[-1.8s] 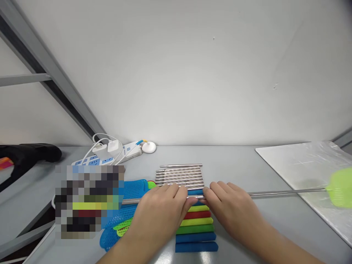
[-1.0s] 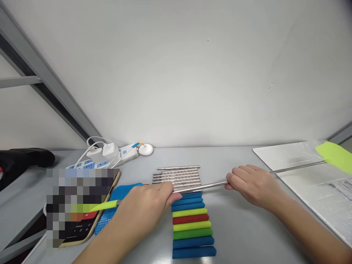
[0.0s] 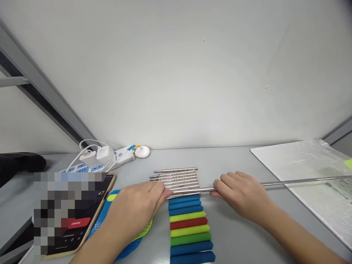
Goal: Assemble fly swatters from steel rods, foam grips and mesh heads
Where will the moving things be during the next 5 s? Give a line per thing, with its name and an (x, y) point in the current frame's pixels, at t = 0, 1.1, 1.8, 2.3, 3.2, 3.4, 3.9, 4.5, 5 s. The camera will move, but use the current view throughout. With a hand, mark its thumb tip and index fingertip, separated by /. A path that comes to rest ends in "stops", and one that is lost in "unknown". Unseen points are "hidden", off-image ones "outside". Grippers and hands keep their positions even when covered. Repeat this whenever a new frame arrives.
lime green telescopic fly swatter: (267, 186) (260, 191) (263, 209) (264, 209) (267, 177) (268, 180) (264, 211) (263, 179) (270, 186)
left hand: (168, 192)/(157, 200) (129, 165)/(154, 180) (139, 181)/(173, 198) (181, 221)/(186, 224) (163, 192)/(157, 202) (163, 195)/(158, 206) (180, 221)/(182, 228) (168, 195)/(162, 203) (167, 198)/(162, 209)
right hand: (214, 189)/(224, 191) (214, 199)/(211, 192) (217, 219)/(208, 219) (214, 216)/(206, 224) (226, 182)/(227, 184) (230, 184)/(230, 188) (215, 220)/(209, 227) (224, 186)/(224, 187) (229, 189)/(229, 194)

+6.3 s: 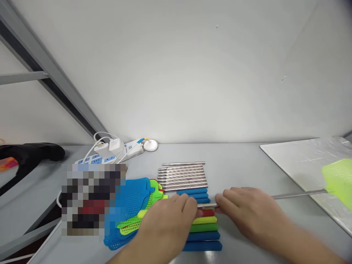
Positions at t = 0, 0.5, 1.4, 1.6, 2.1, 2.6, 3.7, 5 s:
lime green telescopic fly swatter: (275, 197) (271, 207) (262, 209) (257, 208) (248, 213) (222, 182) (207, 194) (159, 189)
left hand: (188, 206)/(186, 215) (191, 213)/(192, 221) (195, 212)/(194, 221) (195, 213)/(193, 221) (198, 212)/(197, 222) (185, 191)/(180, 201) (188, 197)/(186, 201) (182, 192)/(200, 210)
right hand: (224, 205)/(226, 211) (218, 214)/(218, 221) (226, 213)/(223, 221) (222, 214)/(218, 220) (221, 215)/(216, 220) (257, 167)/(265, 145) (233, 176)/(223, 170) (207, 230)/(191, 220)

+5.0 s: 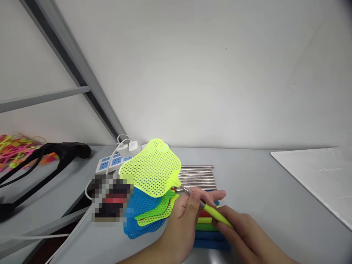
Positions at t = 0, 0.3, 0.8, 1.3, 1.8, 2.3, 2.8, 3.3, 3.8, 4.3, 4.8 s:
lime green telescopic fly swatter: (175, 185) (184, 189) (243, 169) (252, 176) stops
telescopic steel rod: (194, 166) (194, 166) (194, 166) (194, 166) (194, 166) (191, 167) (192, 163) (270, 176) (255, 190) (243, 177) (251, 176)
blue foam grip: (209, 246) (209, 246) (209, 246) (209, 246) (209, 246) (214, 249) (218, 252) (222, 255) (215, 225) (206, 190) (218, 207)
left hand: (195, 188)/(210, 206) (205, 198)/(223, 211) (221, 224)/(228, 225) (222, 230)/(227, 227) (224, 234)/(221, 231) (234, 254)/(221, 243) (221, 248)/(217, 254) outside/(218, 252) outside (201, 208)/(203, 197) (202, 219)/(207, 208)
right hand: (217, 222)/(202, 215) (221, 223)/(220, 244) (261, 182)/(275, 201) (262, 188)/(271, 201) (259, 190)/(276, 206) (204, 165)/(208, 169) (190, 161)/(192, 162) (269, 167)/(264, 167) (256, 175)/(252, 179) (252, 165)/(249, 168) (265, 160)/(262, 165)

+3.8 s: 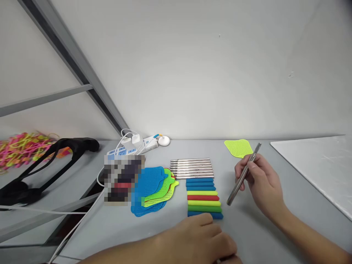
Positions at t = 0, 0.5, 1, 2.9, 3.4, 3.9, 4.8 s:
telescopic steel rod: (244, 174) (234, 163) (241, 161) (203, 200) (203, 207) (229, 196) (238, 183)
blue foam grip: (199, 201) (186, 160) (193, 180) (134, 183) (127, 194) (188, 198) (204, 196)
left hand: (236, 259)/(227, 258) (194, 190)/(194, 179) (193, 198)/(196, 187) (170, 213)/(190, 201) (171, 230)/(193, 209) (212, 222)/(209, 204) (213, 216)/(206, 221)
right hand: (248, 161)/(243, 165) (245, 153)/(242, 156) (257, 148)/(253, 152) unknown

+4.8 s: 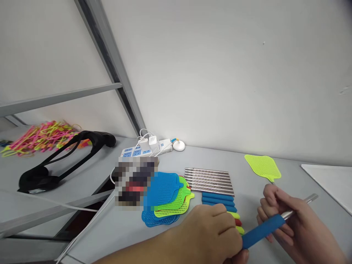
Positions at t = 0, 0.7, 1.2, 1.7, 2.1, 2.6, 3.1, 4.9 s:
telescopic steel rod: (286, 216) (299, 194) (288, 199) (277, 204) (268, 207) (266, 208) (262, 216) (276, 210)
blue foam grip: (259, 232) (296, 231) hidden hidden hidden hidden hidden hidden
blue mesh swatter head: (163, 188) (168, 188) (167, 193) (211, 196) (194, 193) (194, 195) (196, 201) (214, 182)
left hand: (245, 249)/(234, 252) (186, 196)/(183, 182) (156, 219)/(163, 212) (199, 177)/(201, 166) (193, 166)/(191, 168) (192, 169)/(189, 170) (195, 174)/(194, 176) (205, 190)/(199, 170)
right hand: (273, 188)/(272, 210) (288, 191)/(290, 220) unknown

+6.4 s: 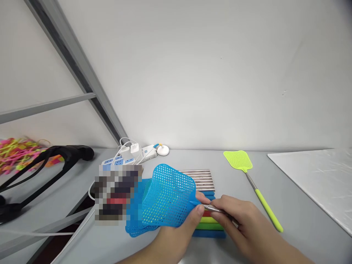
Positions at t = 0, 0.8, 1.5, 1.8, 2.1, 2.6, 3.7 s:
telescopic steel rod: (231, 218) (248, 220) outside outside outside outside hidden
blue mesh swatter head: (168, 197) (163, 212) outside hidden hidden outside outside
left hand: (199, 207)/(206, 201) (207, 210)/(210, 207) outside unknown
right hand: (214, 214)/(213, 223) (244, 214)/(231, 210) outside outside outside outside outside

